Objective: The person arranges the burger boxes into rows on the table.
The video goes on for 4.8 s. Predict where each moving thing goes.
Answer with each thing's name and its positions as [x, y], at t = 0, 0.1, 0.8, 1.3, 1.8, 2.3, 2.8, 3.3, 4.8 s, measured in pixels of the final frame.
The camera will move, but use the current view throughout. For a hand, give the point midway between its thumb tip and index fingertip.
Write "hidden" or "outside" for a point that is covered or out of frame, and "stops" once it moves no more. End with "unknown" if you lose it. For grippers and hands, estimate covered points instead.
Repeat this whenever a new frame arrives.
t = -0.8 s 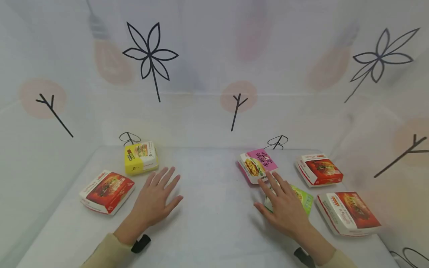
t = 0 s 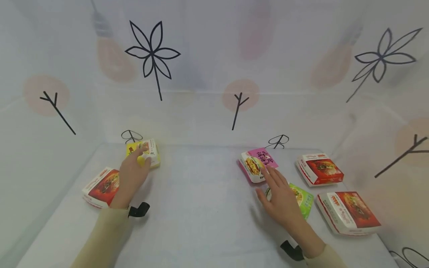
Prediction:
yellow burger box: [143, 155] [143, 155] [148, 155] [155, 156] [165, 158] [183, 161] [189, 162] [193, 158] [193, 153]
left hand: [153, 153] [151, 151] [159, 150] [167, 154] [174, 157] [190, 163] [196, 165] [191, 162] [188, 156]
right hand: [265, 181] [263, 181] [256, 181] [241, 176] [229, 173] [214, 163] [205, 158] [208, 160] [208, 161]

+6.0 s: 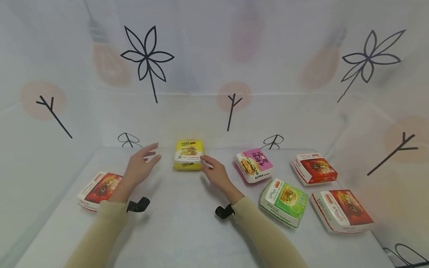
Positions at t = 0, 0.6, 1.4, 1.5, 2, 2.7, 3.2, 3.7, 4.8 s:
red and white burger box: [103, 191] [103, 191] [109, 193] [112, 193] [131, 191] [164, 193] [182, 193] stops
left hand: [164, 151] [107, 175] [102, 186] [104, 185] [127, 185] [162, 186] [180, 187] [181, 187] [186, 191]
right hand: [207, 162] [206, 163] [207, 164] [208, 164] [209, 166] [202, 175] [197, 182] [202, 182] [206, 181]

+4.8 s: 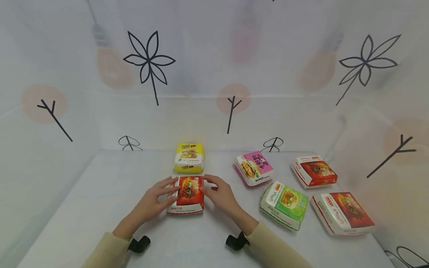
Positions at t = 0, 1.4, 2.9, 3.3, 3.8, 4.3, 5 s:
red and white burger box: [186, 194] [188, 195] [188, 193] [188, 193] [187, 193] [187, 188] [186, 183]
right hand: [207, 183] [206, 193] [211, 186] [205, 196] [201, 198] [201, 193] unknown

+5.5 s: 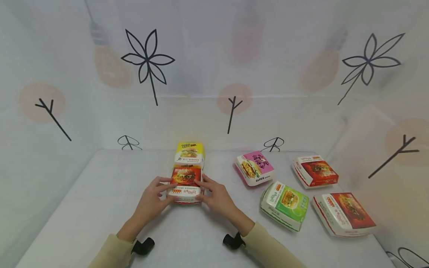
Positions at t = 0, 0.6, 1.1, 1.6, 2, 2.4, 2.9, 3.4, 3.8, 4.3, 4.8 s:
pink burger box: [254, 168] [254, 168] [254, 168] [254, 168] [254, 168] [254, 168] [254, 169] [251, 168] [247, 165] [239, 163] [236, 161]
left hand: [183, 192] [182, 192] [183, 193] [182, 193] [182, 193] [182, 193] [182, 193] [182, 193] [184, 181] [201, 161] [213, 149]
right hand: [200, 190] [201, 189] [209, 181] [232, 161] [257, 150] [269, 154] [269, 164] [266, 162] [262, 160] [253, 158] [249, 157]

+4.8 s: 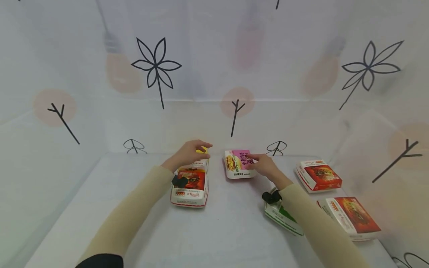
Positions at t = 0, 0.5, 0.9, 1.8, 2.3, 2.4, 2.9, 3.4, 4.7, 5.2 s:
left hand: [217, 152] [230, 162] [232, 163] [234, 161] [234, 160] [234, 161] [234, 163] stops

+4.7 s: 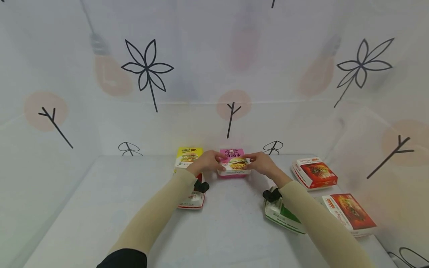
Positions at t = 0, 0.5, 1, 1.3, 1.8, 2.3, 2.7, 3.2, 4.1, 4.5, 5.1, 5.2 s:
green burger box: [286, 211] [286, 211] [286, 211] [286, 211] [286, 211] [285, 209] [281, 209] [269, 207] [251, 202] [243, 200] [240, 201] [240, 201]
right hand: [249, 162] [253, 160] [266, 164] [280, 173] [304, 191] [301, 197] [297, 199] [285, 197] [266, 193] [258, 191] [254, 190] [254, 191]

